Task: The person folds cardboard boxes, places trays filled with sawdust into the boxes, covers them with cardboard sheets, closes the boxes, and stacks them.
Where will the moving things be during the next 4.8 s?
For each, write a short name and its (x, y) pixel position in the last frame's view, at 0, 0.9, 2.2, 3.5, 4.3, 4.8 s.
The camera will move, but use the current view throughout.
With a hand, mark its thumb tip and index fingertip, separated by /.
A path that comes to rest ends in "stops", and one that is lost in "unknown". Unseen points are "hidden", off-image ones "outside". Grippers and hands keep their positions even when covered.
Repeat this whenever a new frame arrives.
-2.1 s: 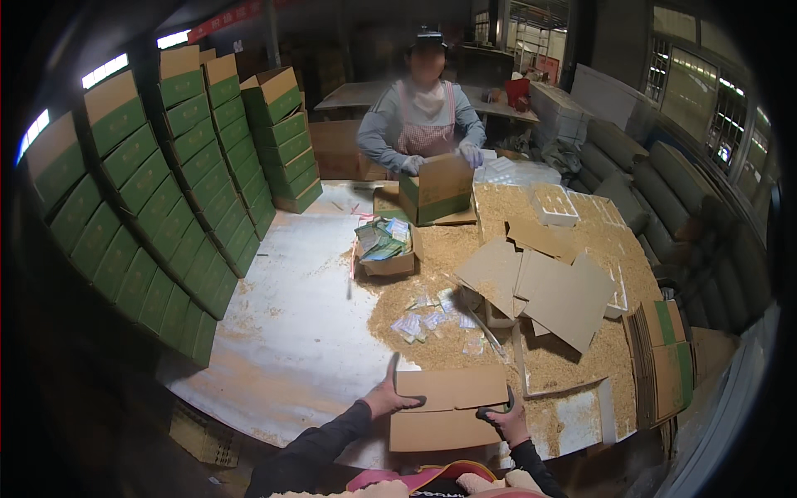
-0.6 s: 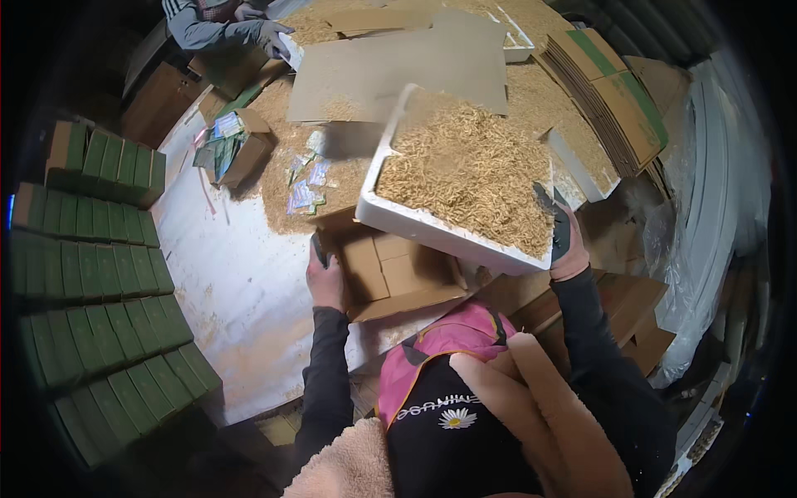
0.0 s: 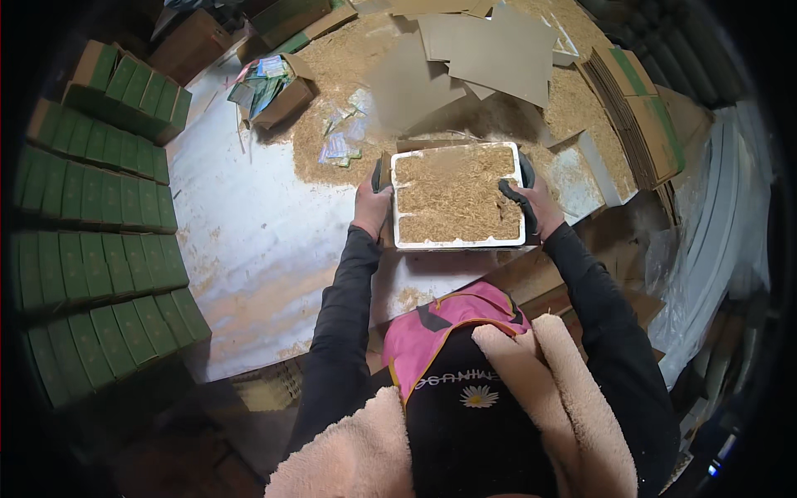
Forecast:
green and brown cardboard box: (455, 212) (460, 200) (460, 200) (464, 211) (332, 226) (219, 272)
plain cardboard sheet: (411, 85) (398, 81) (366, 73) (456, 209) (332, 247) (209, 278)
small printed packet: hidden (340, 154) (342, 130) (321, 122) hidden hidden
left hand: (391, 184)/(383, 164) (339, 157)/(318, 156) (320, 107)/(309, 109) (325, 120)/(308, 108) (300, 309)/(279, 316) (390, 234)/(379, 218)
right hand: (507, 184)/(507, 157) (425, 103)/(416, 93) (394, 106)/(380, 88) (510, 245)/(507, 243) (379, 226)/(368, 211) (355, 207)/(351, 167)

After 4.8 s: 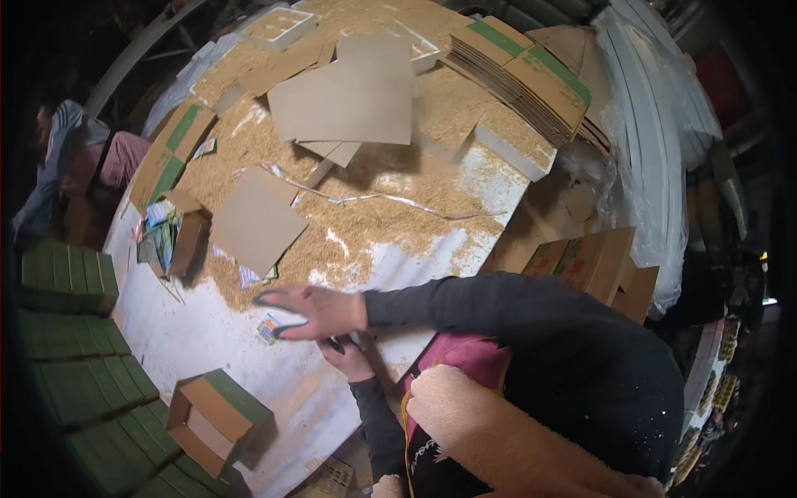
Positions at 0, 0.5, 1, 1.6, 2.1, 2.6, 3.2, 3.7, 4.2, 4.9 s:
stack of flattened green and brown boxes: (521, 75) (514, 92) (508, 92) (426, 226) (378, 298) (364, 331) stops
green and brown cardboard box: hidden hidden hidden hidden (378, 298) (348, 294) (349, 241) (341, 239) (373, 272) (360, 283)
white foam tray of sawdust: hidden hidden hidden hidden (537, 114) (537, 114) (537, 114) (537, 114) (537, 114) (514, 140)
left hand: (336, 333)/(319, 323) (446, 38)/(436, 33) (459, 23)/(449, 37) (363, 341)/(342, 318) (350, 384)/(340, 378) (299, 423)/(292, 403) (321, 246)/(319, 196) (286, 208)/(270, 173) (351, 378)/(334, 359) (273, 309)/(263, 299)
right hand: (285, 342)/(261, 304) (581, 133)/(578, 123) (565, 135)/(564, 127) (549, 185)/(530, 179) (376, 274)/(356, 239) (389, 243)/(366, 236) (413, 243)/(398, 247) (393, 219)/(389, 154) (415, 194)/(419, 191) (549, 162)/(547, 160)

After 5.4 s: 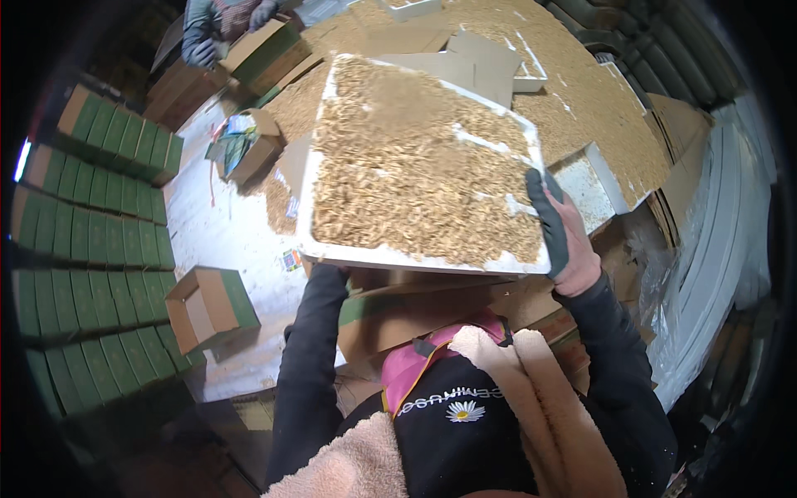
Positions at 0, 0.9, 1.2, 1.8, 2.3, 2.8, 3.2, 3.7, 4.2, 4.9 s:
green and brown cardboard box: (405, 276) (438, 222) (438, 222) (438, 222) (438, 222) (438, 222) (438, 222) (440, 226) (448, 218) (188, 327)
white foam tray of sawdust: (423, 168) (436, 227) (436, 227) (436, 227) (436, 227) (436, 227) (436, 227) hidden hidden hidden
plain cardboard sheet: (318, 165) (318, 165) (321, 166) (313, 164) (296, 124) (429, 22) (507, 65) (422, 234) (437, 223) (167, 322)
small printed packet: hidden hidden hidden hidden hidden (321, 203) (310, 216) hidden hidden hidden
left hand: (344, 211)/(338, 190) (319, 201)/(307, 191) (318, 198)/(279, 197) (298, 185)/(287, 186) (261, 167)/(260, 162) (311, 200)/(300, 204) (326, 203)/(317, 192) (406, 261)/(411, 252) (407, 248)/(370, 223) (218, 356)/(205, 349)
right hand: (535, 180)/(505, 176) (532, 119)/(537, 104) (510, 130)/(517, 109) (527, 173)/(526, 146) (403, 106)/(396, 85) (487, 26)/(480, 18) (563, 138)/(560, 110) (502, 238)/(506, 239) (501, 211)/(492, 193) (224, 319)/(207, 305)

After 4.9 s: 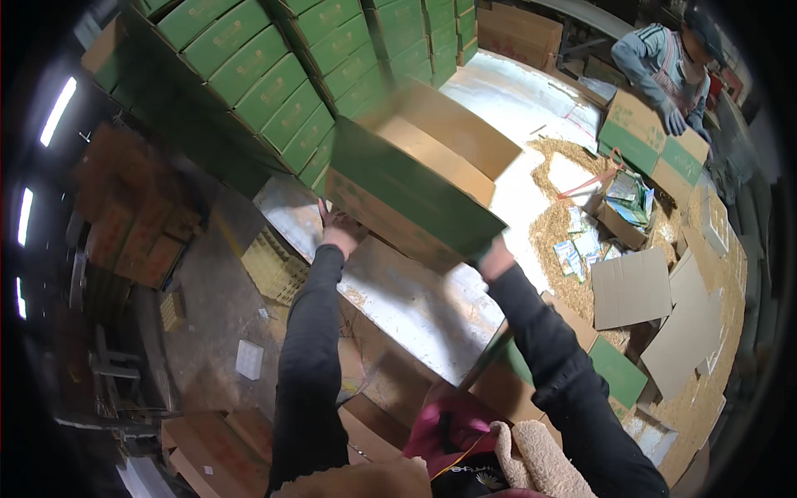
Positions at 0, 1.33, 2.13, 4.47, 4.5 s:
plain cardboard sheet: (430, 156) (387, 165) stops
green and brown cardboard box: hidden (656, 311) (617, 352) (566, 362) (567, 363)
left hand: (370, 218)/(367, 198) (555, 261)/(555, 251) (559, 305)/(545, 301) (562, 314)/(573, 287) (565, 312)/(577, 286)
right hand: (458, 231)/(461, 203) (685, 400)/(719, 386) (673, 403)/(677, 397) (693, 365)/(691, 361) (692, 370)/(691, 367)

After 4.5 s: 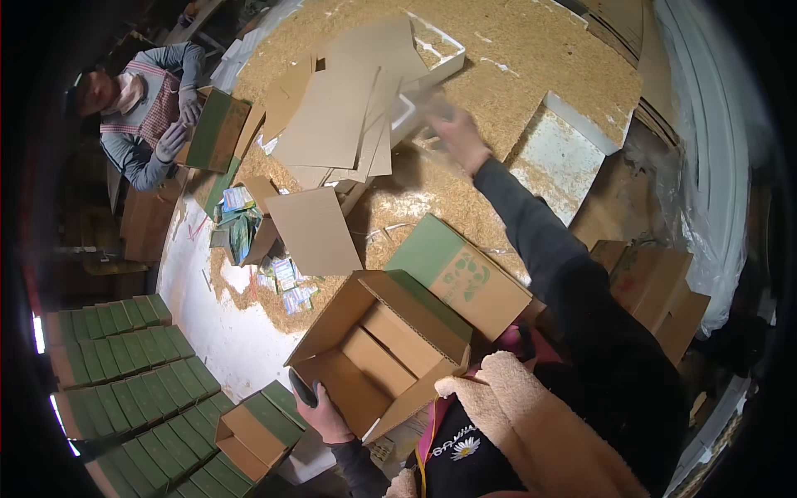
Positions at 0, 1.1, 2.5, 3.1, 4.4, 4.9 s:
green and brown cardboard box: (377, 352) (419, 325) (444, 286) (444, 286) (246, 449) (236, 442)
white foam tray of sawdust: (479, 124) (312, 327) (393, 332) (393, 332) hidden hidden
plain cardboard sheet: (315, 232) hidden (314, 242) (333, 309) hidden (238, 457)
small colorful card: (310, 353) (310, 353) (310, 353) (310, 353) (310, 353) (333, 386)
left hand: (316, 381)/(294, 366) (344, 317)/(338, 301) (296, 273)/(284, 275) (283, 351)/(270, 339) (273, 465)/(262, 462) (319, 442)/(313, 434)
right hand: (428, 113)/(431, 103) (426, 277)/(398, 252) (280, 193)/(272, 179) (452, 316)/(433, 316) (253, 435)/(237, 425) (332, 380)/(331, 375)

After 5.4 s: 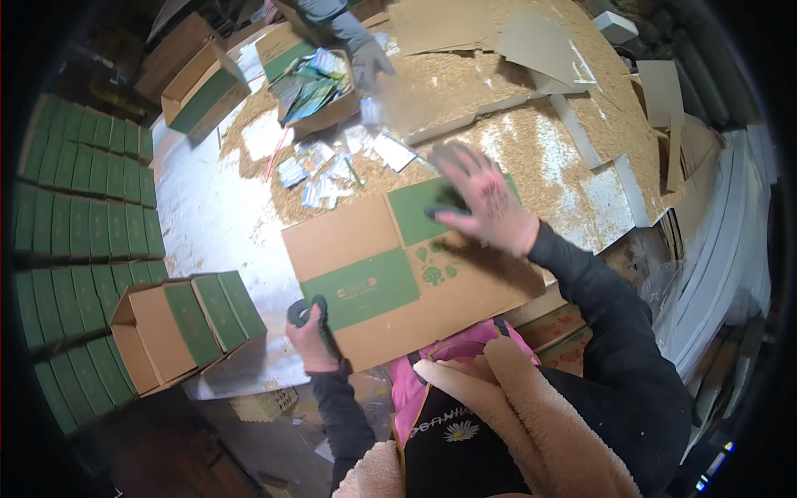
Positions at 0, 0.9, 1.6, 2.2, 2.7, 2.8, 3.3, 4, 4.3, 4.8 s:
green and brown cardboard box: (411, 271) (433, 203) (462, 218) (468, 254) (436, 240) (435, 247) (453, 230) (489, 224) (495, 230) (495, 230)
white foam tray of sawdust: (641, 181) (641, 181) (641, 181) (641, 181) (635, 196) (642, 203) (605, 168) (481, 234) (485, 234) (490, 226)
left hand: (316, 298)/(312, 293) (273, 194)/(272, 165) (486, 181)/(503, 172) (358, 305)/(362, 283) (338, 240)/(328, 225) (341, 244)/(327, 227) (374, 217)/(351, 195) (394, 204)/(377, 181) (425, 213)/(404, 183) (475, 160)/(474, 146)
right hand: (436, 219)/(436, 163) (532, 245)/(536, 240) (505, 231)/(554, 172) (515, 225)/(524, 219) (654, 216)/(651, 215) (651, 217)/(652, 218) (656, 203)/(636, 193) (535, 208)/(544, 179) (487, 196)/(504, 188) (578, 106)/(589, 72)

